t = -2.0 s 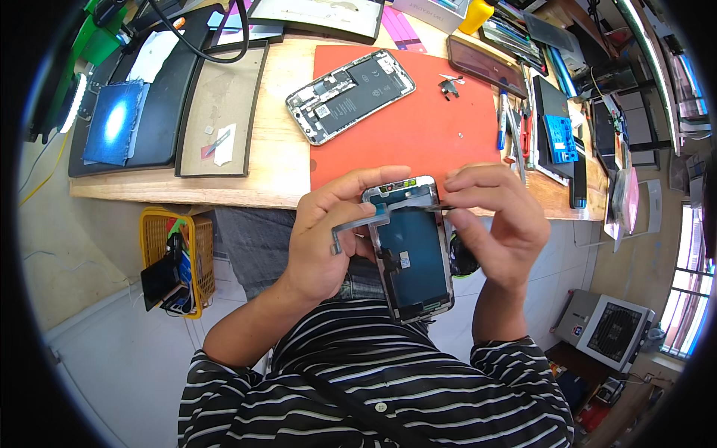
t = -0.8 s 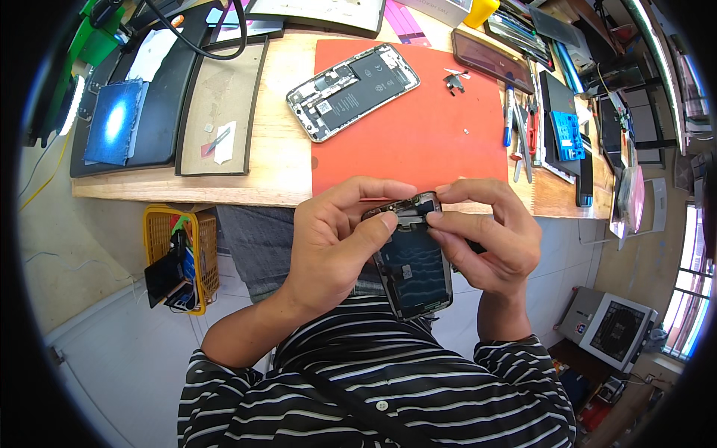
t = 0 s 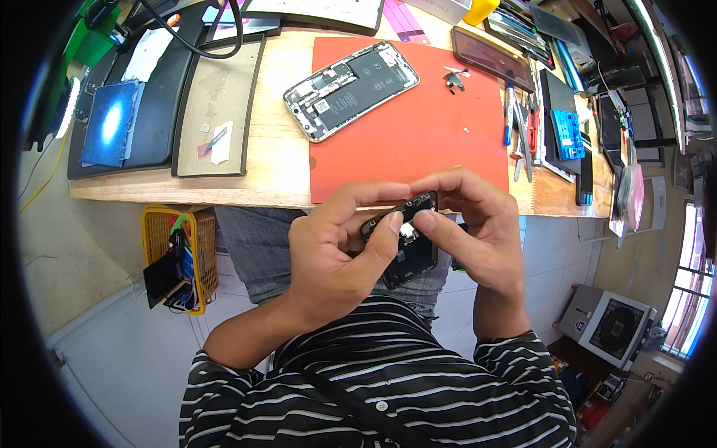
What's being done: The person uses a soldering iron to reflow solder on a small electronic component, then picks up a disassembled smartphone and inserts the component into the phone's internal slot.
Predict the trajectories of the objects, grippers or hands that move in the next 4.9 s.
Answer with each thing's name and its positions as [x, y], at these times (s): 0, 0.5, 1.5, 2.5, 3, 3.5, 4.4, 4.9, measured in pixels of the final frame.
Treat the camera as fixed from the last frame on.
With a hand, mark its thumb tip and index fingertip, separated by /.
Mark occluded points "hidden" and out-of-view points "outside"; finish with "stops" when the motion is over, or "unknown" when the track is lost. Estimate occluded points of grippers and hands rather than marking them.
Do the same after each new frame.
black phone screen assembly: [406, 243] [405, 237] [408, 248] [407, 243] [409, 247] [414, 247] [414, 243] [419, 224]
left hand: [396, 218]/[403, 191] [397, 221]/[404, 190] [400, 211]/[406, 196] [404, 209]/[407, 196] [405, 208]/[406, 198] [408, 209]/[411, 197] [413, 204]/[414, 193] [409, 176]/[411, 167]
right hand: [417, 221]/[417, 187] [414, 212]/[416, 196] [426, 213]/[420, 192] [418, 202]/[421, 194] [426, 203]/[424, 195] [434, 202]/[432, 191] [435, 198]/[440, 188] [542, 137]/[541, 134]

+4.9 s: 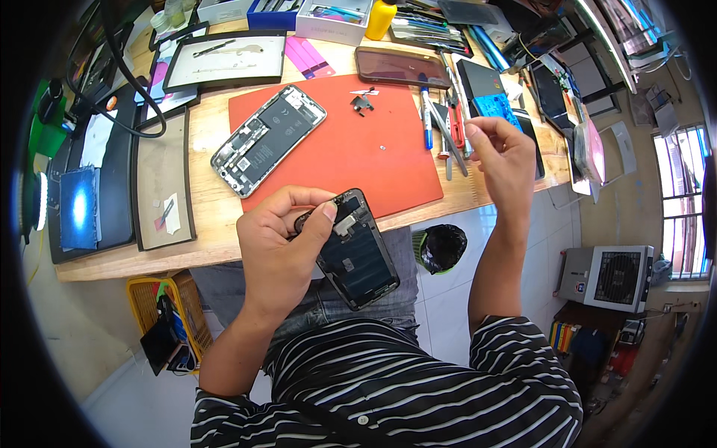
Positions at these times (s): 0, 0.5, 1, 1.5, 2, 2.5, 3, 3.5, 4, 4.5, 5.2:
black phone screen assembly: [351, 250] [362, 248] [362, 237] [365, 246] [368, 250] [371, 261] [371, 258] [363, 257] [367, 252] [373, 255] [376, 246]
red-handled cutting pliers: [456, 121] [456, 121] [456, 121] [456, 121] [456, 121] [456, 121] [456, 121] [456, 121] [456, 121] [454, 114] [487, 171]
left hand: [330, 209]/[332, 200] [342, 203]/[345, 195] [353, 209]/[348, 195] [358, 215]/[355, 201] [363, 219]/[360, 204] [365, 223]/[366, 205] [361, 236]/[368, 202] [355, 221]/[358, 199] [358, 210]/[362, 186] [363, 210]/[370, 194] [368, 206]/[374, 188]
right hand: [467, 130]/[466, 127] [455, 110]/[464, 104] [380, 200]/[386, 189] [376, 208]/[391, 185] [376, 214]/[389, 184] [377, 214]/[378, 193] [376, 213]/[377, 194] [415, 194]/[408, 167] [446, 128]/[463, 111] [458, 117]/[466, 117] [477, 191]/[472, 174]

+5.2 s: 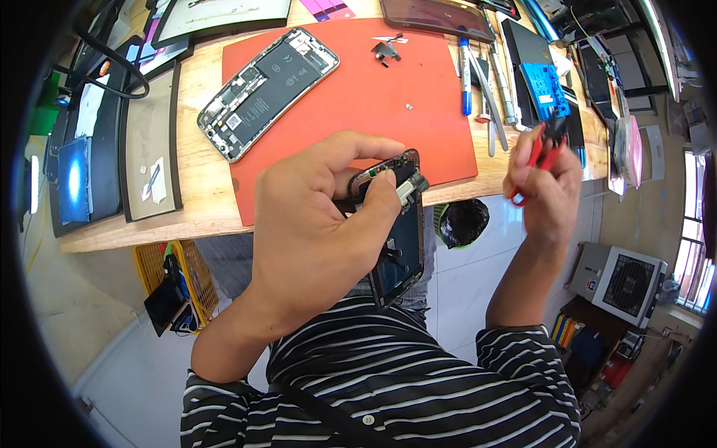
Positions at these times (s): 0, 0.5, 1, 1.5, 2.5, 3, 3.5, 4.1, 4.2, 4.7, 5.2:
black phone screen assembly: [393, 230] [418, 218] [432, 219] [440, 218] [439, 208] [435, 221] [443, 220] [450, 223] [450, 223] [452, 221] [439, 234]
red-handled cutting pliers: [540, 153] [486, 187] [489, 179] [497, 174] [499, 166] [500, 177] [507, 179] [509, 178] [508, 177] [543, 136] [484, 113]
left hand: [388, 178]/[398, 155] [410, 158]/[417, 137] [429, 162]/[431, 141] [435, 163]/[441, 142] [438, 145]/[446, 126] [443, 161]/[451, 132] [450, 165]/[449, 133] [458, 163]/[460, 134] [460, 161]/[462, 132] [455, 160]/[459, 132] [441, 167]/[448, 142]
right hand: [520, 172]/[516, 151] [451, 195]/[457, 184] [450, 186]/[460, 190] [458, 180]/[468, 188] [461, 170]/[469, 181] [465, 184]/[473, 195] [473, 185]/[480, 198] [477, 181]/[482, 193] [476, 180]/[482, 191] [509, 142]/[506, 153] [486, 129]/[497, 101]

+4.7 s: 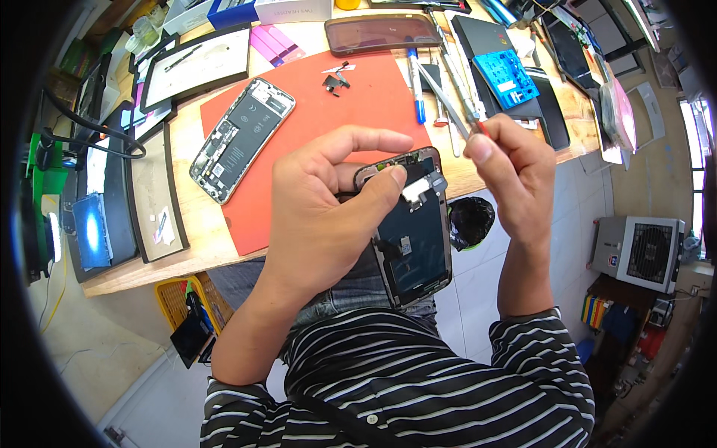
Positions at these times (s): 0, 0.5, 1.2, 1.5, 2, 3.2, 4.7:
black phone screen assembly: [410, 228] [397, 242] [401, 240] [402, 242] [395, 251] [397, 245] [405, 238]
red-handled cutting pliers: [479, 129] [419, 123] stops
left hand: [401, 172]/[405, 144] [385, 182]/[394, 156] [398, 212]/[398, 177] [397, 219]/[400, 185] [393, 207]/[394, 201] [383, 213]/[383, 196] [386, 221]/[393, 197]
right hand: [461, 141]/[466, 152] [440, 133]/[448, 102] [413, 197]/[417, 181] [416, 198]/[422, 184] [412, 207]/[418, 194] [403, 206]/[405, 184] [408, 199]/[406, 183]

